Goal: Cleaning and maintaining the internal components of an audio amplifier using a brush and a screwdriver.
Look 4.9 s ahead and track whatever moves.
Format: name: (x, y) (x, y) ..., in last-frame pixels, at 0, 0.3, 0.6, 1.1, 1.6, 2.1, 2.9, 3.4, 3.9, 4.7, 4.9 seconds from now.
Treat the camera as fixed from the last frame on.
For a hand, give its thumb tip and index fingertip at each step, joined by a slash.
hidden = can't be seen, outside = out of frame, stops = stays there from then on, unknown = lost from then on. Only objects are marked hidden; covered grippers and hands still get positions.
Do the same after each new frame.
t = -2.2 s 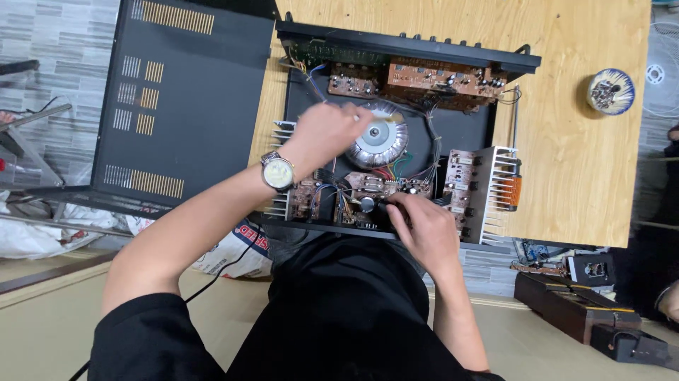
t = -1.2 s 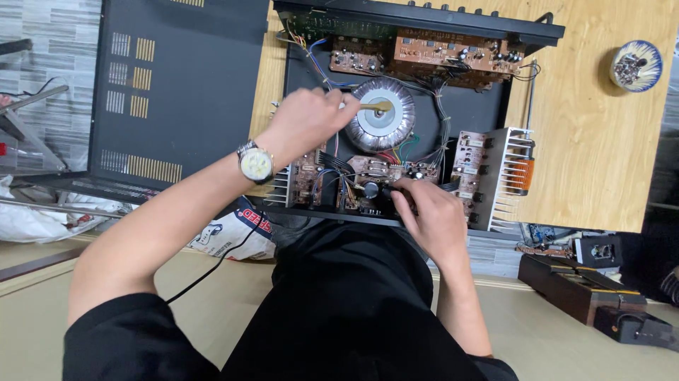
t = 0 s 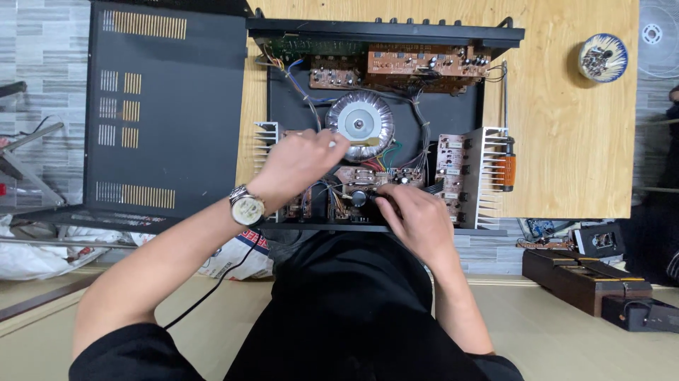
white and yellow toothbrush: (335, 143) (332, 127) (305, 94) (445, 206) (594, 224) (425, 222) (263, 99) (281, 77) (257, 96) (256, 100) (254, 119)
left hand: (324, 137)/(329, 133) (322, 122)/(329, 117) (300, 91)/(306, 87) (423, 205)/(428, 203) (392, 207)/(394, 195) (389, 219)/(398, 210) (255, 94)/(249, 103) (281, 76)/(269, 85) (254, 95)/(238, 101) (249, 102)/(241, 103) (250, 117)/(243, 117)
right hand: (380, 199)/(378, 191) (380, 200)/(378, 193) (380, 200)/(378, 193) (424, 214)/(396, 202) (576, 215)/(543, 212) (411, 225)/(390, 192) (432, 194)/(424, 185) (429, 195)/(423, 185) (423, 192)/(422, 184) stops

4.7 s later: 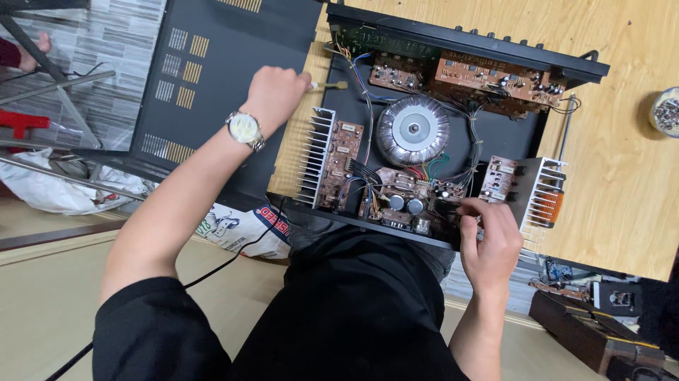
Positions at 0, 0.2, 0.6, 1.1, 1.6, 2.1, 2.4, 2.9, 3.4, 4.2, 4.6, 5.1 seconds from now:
white and yellow toothbrush: (312, 85) (305, 102) (327, 82) (343, 80) (359, 78) (354, 71) (345, 89) (339, 91) (331, 106) (306, 106) (305, 99) (314, 87)
left hand: (306, 85)/(297, 84) (303, 99)/(295, 98) (318, 83)/(317, 83) (334, 105)/(324, 105) (359, 76)/(342, 70) (354, 68)/(336, 66) (346, 90)/(328, 85) (337, 91)/(317, 85) (327, 107)/(308, 102) (304, 100)/(280, 84) (302, 95)/(283, 84) (310, 77)/(285, 75)
right hand: (468, 214)/(461, 201) (467, 213)/(461, 200) (470, 217)/(467, 207) (486, 221)/(479, 210) (494, 217)/(492, 208) (481, 224)/(474, 213) (485, 223)/(478, 212) (454, 228)/(454, 216) stops

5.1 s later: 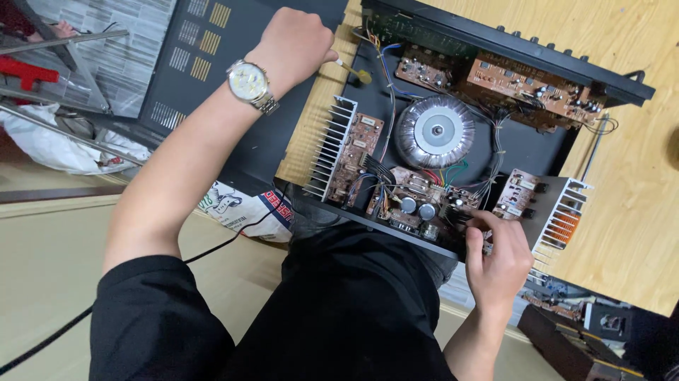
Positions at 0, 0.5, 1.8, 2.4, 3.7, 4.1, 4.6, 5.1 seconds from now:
white and yellow toothbrush: (336, 61) (402, 164) (475, 118) (470, 113) (450, 92) (472, 111) (506, 144) (510, 133)
left hand: (333, 50)/(307, 45) (388, 165)/(389, 167) (383, 154)/(379, 139) (384, 143)/(378, 133) (379, 144)/(373, 135) (374, 148)/(372, 133) (368, 146)/(369, 131) (368, 148)/(370, 133)
right hand: (471, 223)/(475, 212) (457, 222)/(456, 212) (488, 125)/(495, 130) (496, 135)/(483, 123) (487, 113)/(466, 101) (518, 143)/(490, 114) (552, 164)/(520, 139) (565, 147)/(536, 123)

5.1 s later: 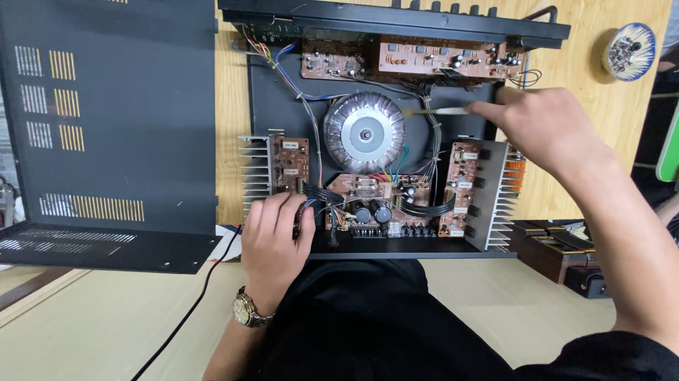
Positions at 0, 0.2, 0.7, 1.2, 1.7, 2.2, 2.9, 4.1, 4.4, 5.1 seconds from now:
white and yellow toothbrush: (449, 111) (455, 107) (477, 116) (509, 107) (503, 105) (487, 108) (469, 110) (519, 124) (530, 111) (595, 102)
right hand: (508, 114)/(473, 93) (512, 124)/(474, 95) (527, 114)/(514, 108) (547, 111)/(537, 103) (536, 109)/(526, 104) (510, 106)/(500, 103) (490, 104)/(479, 102) (550, 119)/(544, 114) (566, 109)/(559, 105) (623, 116)/(617, 114)

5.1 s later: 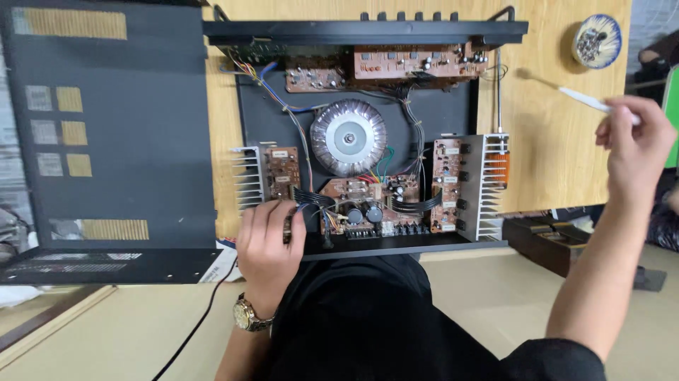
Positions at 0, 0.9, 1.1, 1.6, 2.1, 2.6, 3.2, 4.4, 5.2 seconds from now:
white and yellow toothbrush: (574, 94) (518, 130) stops
orange-handled screwdriver: (500, 127) (496, 146) (512, 164) (585, 245) (355, 201) (339, 181) (344, 185) (326, 196) (331, 197)
left hand: (297, 213)/(292, 203) (298, 223)/(293, 219) (298, 225)/(289, 216) (298, 220)/(291, 211) (307, 221)/(291, 201) (325, 225)/(322, 205) (427, 138)/(433, 130) (397, 152)/(393, 150) (394, 153)/(392, 146)
right hand: (613, 108)/(607, 107) (486, 161)/(500, 147) (515, 165)/(513, 157) (559, 180)/(574, 158) (410, 169)/(396, 132) (407, 153)/(399, 116) (434, 143)/(419, 111) (419, 163)/(418, 137) (418, 162)/(418, 136)

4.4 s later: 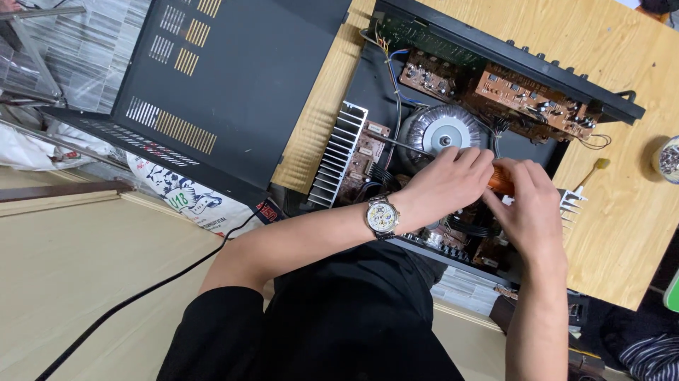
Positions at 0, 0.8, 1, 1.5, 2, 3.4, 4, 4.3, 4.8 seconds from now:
left hand: (471, 169)/(471, 165) (470, 168)/(471, 161) (470, 168)/(472, 161) (471, 169)/(473, 159) (472, 170)/(474, 159) (479, 165)/(485, 159) (481, 163)/(480, 156) stops

